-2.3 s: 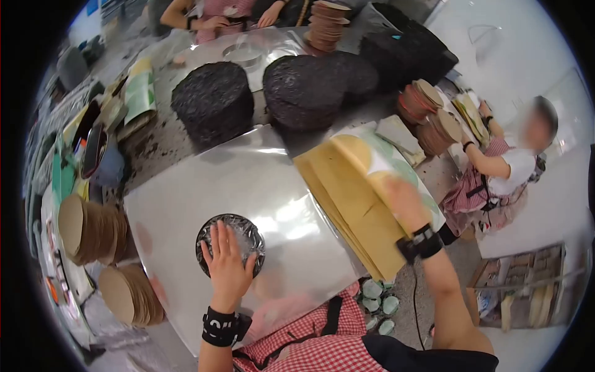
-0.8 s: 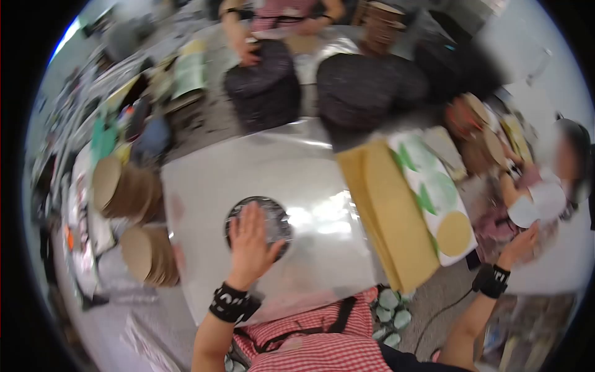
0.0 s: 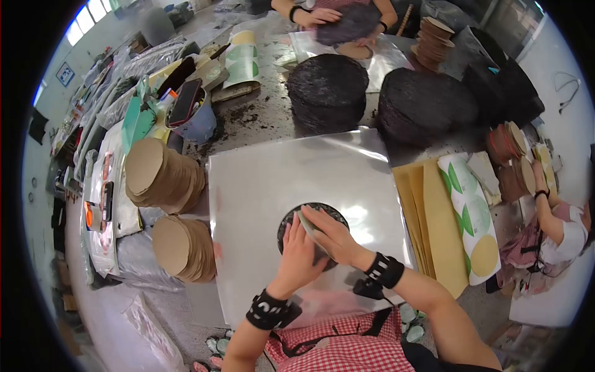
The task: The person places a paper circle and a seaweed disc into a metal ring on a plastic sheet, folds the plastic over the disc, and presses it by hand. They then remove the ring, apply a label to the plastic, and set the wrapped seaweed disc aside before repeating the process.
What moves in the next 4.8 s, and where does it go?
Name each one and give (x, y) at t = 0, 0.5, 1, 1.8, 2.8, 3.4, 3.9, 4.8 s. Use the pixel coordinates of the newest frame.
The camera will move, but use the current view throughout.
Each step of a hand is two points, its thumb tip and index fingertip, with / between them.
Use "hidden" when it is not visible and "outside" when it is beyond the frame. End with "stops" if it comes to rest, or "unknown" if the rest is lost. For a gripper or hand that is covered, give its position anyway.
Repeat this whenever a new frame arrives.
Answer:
metal ring mold: (313, 237) (340, 250) (313, 269) (311, 251) (311, 229) stops
plastic-wrapped seaweed disc: (313, 237) (313, 238) outside hidden hidden hidden hidden hidden
round green and white label: (312, 229) (310, 235) outside hidden hidden hidden hidden hidden
clear plastic sheet: hidden hidden (275, 243) (283, 236) (306, 224) stops
brown paper circle: (170, 244) (170, 244) (170, 244) (170, 244) (171, 242) (313, 226) stops
dark seaweed disc: (418, 98) (418, 98) (418, 98) (418, 98) (415, 94) (431, 103) (353, 207) (392, 218)
left hand: (321, 247)/(310, 220) (308, 265)/(303, 241) (289, 292)/(279, 274) (274, 315)/(270, 311) (187, 244)/(184, 239) (314, 259)/(318, 249) (300, 241)/(326, 224) (378, 252)/(387, 240)
right hand: (311, 238)/(305, 211) (313, 258)/(303, 229) (323, 275)/(319, 262) (327, 291)/(323, 270) (412, 124)/(419, 110) (452, 113)/(443, 110) (402, 244)/(393, 232) (438, 225)/(437, 219)

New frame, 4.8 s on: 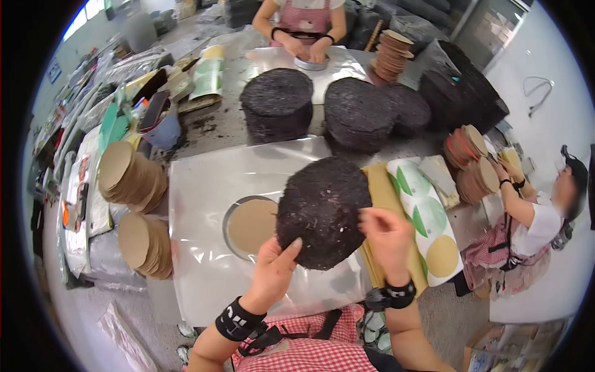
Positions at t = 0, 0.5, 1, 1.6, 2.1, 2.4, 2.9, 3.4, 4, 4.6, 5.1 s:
dark seaweed disc: (324, 213) (305, 234) (314, 228) (324, 217) (386, 212) (409, 206) (422, 221) (344, 221) (250, 222) (256, 228) (256, 228)
left hand: (303, 242)/(313, 231) (312, 244)/(309, 228) (305, 249)/(310, 241) (302, 243)/(310, 232) (363, 224)/(370, 219) (391, 224)/(398, 219) (385, 252)/(407, 240) (238, 246)/(228, 225) (247, 250)/(236, 204) (243, 240)/(244, 226) (229, 310)/(226, 302)
right hand: (371, 219)/(370, 214) (316, 247)/(315, 236) (326, 242)/(325, 236) (323, 244)/(330, 232) (421, 228)/(427, 223) (409, 226)/(416, 216) (439, 245)/(442, 227) (340, 233)/(336, 213) (271, 235)/(262, 196) (267, 235)/(266, 215) (342, 246)/(347, 225)

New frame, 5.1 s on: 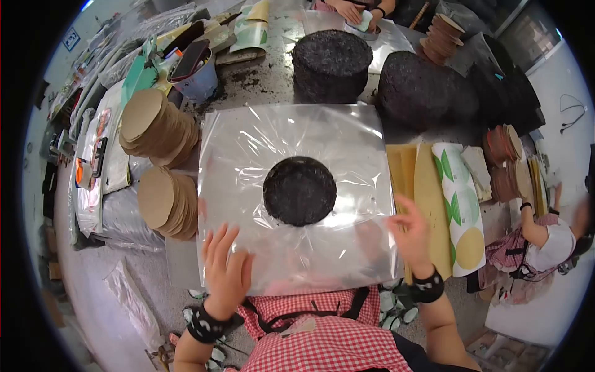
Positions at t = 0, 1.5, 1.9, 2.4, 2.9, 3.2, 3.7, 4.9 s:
clear plastic sheet: (297, 197) (308, 180) (301, 191) (304, 200) (307, 200) (309, 200) (309, 200) (298, 203)
dark seaweed disc: (299, 191) (299, 191) (299, 191) (303, 199) (308, 199) (309, 200) (309, 200) (298, 203)
round green and white label: (460, 205) (460, 205) (460, 205) (460, 205) (460, 205) (463, 205) (477, 208) (296, 200)
left hand: (261, 280)/(258, 272) (313, 192)/(292, 163) (304, 193)/(294, 174) (312, 214)/(307, 181) (321, 218)/(313, 182) (322, 218)/(313, 181) (321, 219)/(314, 181) (272, 218)/(266, 195)
right hand: (391, 222)/(399, 200) (331, 170)/(322, 155) (306, 186)/(297, 183) (317, 206)/(317, 196) (361, 198)/(361, 193) (452, 215)/(458, 208) (493, 216)/(488, 217) (282, 225)/(270, 193)

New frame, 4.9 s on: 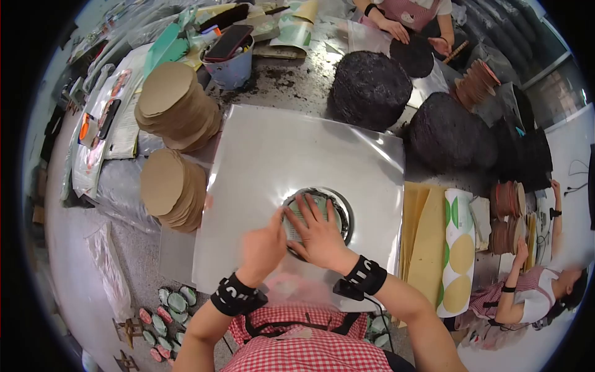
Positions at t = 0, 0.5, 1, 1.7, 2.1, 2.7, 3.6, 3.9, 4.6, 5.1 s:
metal ring mold: (320, 221) (311, 259) (306, 264) (317, 217) stops
clear plastic sheet: (311, 222) (176, 305) hidden hidden hidden hidden hidden hidden hidden hidden
dark seaweed disc: (311, 222) (176, 305) hidden hidden hidden hidden hidden hidden hidden hidden
round green and white label: (310, 219) (177, 304) hidden hidden hidden hidden hidden hidden hidden hidden
clear plastic sheet: hidden (261, 224) (302, 211) stops
dark seaweed disc: (448, 126) (448, 126) (448, 126) (448, 126) (448, 126) (490, 127) (317, 203) stops
left hand: (284, 234)/(283, 210) (287, 277)/(280, 248) (243, 298)/(238, 294) (221, 247)/(220, 238) (173, 206)/(171, 200) (170, 205)/(169, 200) (305, 234)/(304, 177) (298, 235)/(301, 177) (259, 283)/(256, 262) (268, 275)/(266, 248)
right hand: (292, 242)/(287, 208) (284, 258)/(282, 239) (320, 297)/(328, 279) (324, 298)/(328, 275) (439, 176)/(443, 174) (490, 149)/(488, 142) (329, 216)/(336, 178) (324, 205)/(328, 182) (371, 256)/(389, 237) (374, 246)/(390, 225)

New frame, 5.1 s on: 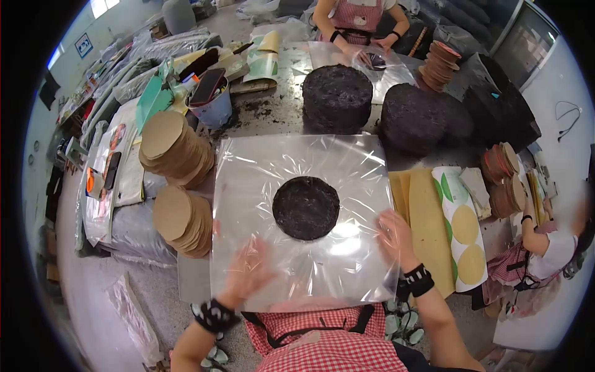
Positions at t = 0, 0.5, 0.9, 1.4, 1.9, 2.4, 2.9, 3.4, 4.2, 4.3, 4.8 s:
metal ring mold: (305, 210) (305, 210) (305, 210) (305, 210) (305, 210) (305, 210) (305, 210) (305, 210) (305, 210) (305, 210) (335, 243)
clear plastic sheet: (304, 219) (293, 198) (306, 196) (304, 219) (306, 227) (305, 229) (307, 229) (307, 229) (307, 229) (307, 229) (279, 248)
dark seaweed disc: (306, 208) (306, 214) (309, 217) (309, 217) (305, 224) (306, 227) (307, 229) (307, 229) (307, 229) (307, 229) (279, 248)
round green and white label: (449, 186) (449, 186) (449, 186) (449, 186) (449, 186) (449, 186) (452, 189) (505, 151) (306, 223) (305, 227) (279, 248)
left hand: (278, 280)/(272, 255) (312, 230)/(304, 216) (308, 209)/(295, 185) (309, 223)/(298, 203) (314, 245)/(310, 211) (319, 240)/(316, 212) (320, 244)/(316, 214) (322, 242)/(316, 211) (291, 240)/(284, 211) (279, 241)/(272, 217) (306, 261)/(297, 238)
right hand: (372, 236)/(382, 213) (317, 209)/(325, 179) (302, 219)/(299, 210) (330, 194)/(316, 190) (317, 238)/(314, 219) (324, 223)/(323, 219) (442, 195)/(444, 192) (511, 162)/(508, 161) (300, 235)/(296, 204) (293, 243)/(285, 212) (311, 247)/(309, 227)

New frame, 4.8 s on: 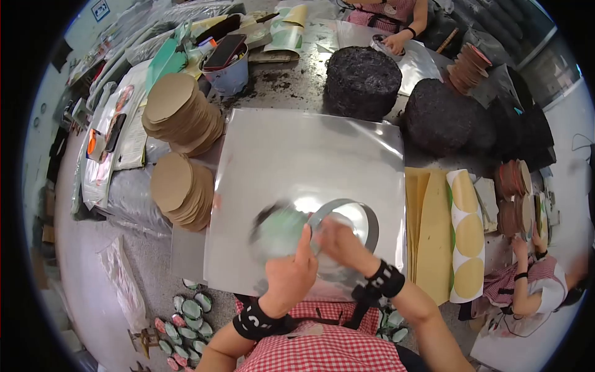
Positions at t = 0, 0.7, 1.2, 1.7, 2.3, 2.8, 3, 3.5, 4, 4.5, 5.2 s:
metal ring mold: (342, 236) (273, 295) (313, 193) stops
brown paper circle: (170, 181) (170, 181) (170, 181) (172, 181) (174, 179) (317, 192) stops
dark seaweed disc: (442, 110) (442, 110) (442, 110) (441, 108) (442, 108) (445, 104) (448, 109) (487, 130) (452, 174) (446, 182) (444, 188)
left hand: (310, 252)/(304, 227) (244, 268)/(242, 266) (208, 226)/(203, 211) (183, 204)/(182, 190) (187, 195)/(189, 187) (318, 226)/(322, 220) (334, 229)/(334, 224) (454, 221)/(453, 190) (458, 204)/(463, 194) (448, 199)/(455, 199) (442, 203)/(450, 203)
right hand: (315, 237)/(317, 214) (308, 304)/(304, 286) (341, 310)/(334, 296) (462, 130)/(465, 130) (458, 131)/(463, 122) (457, 129)/(454, 127) (473, 124)/(467, 122) (496, 191)/(500, 178) (468, 223)/(476, 214) (472, 228)/(476, 222) (461, 231)/(461, 229)

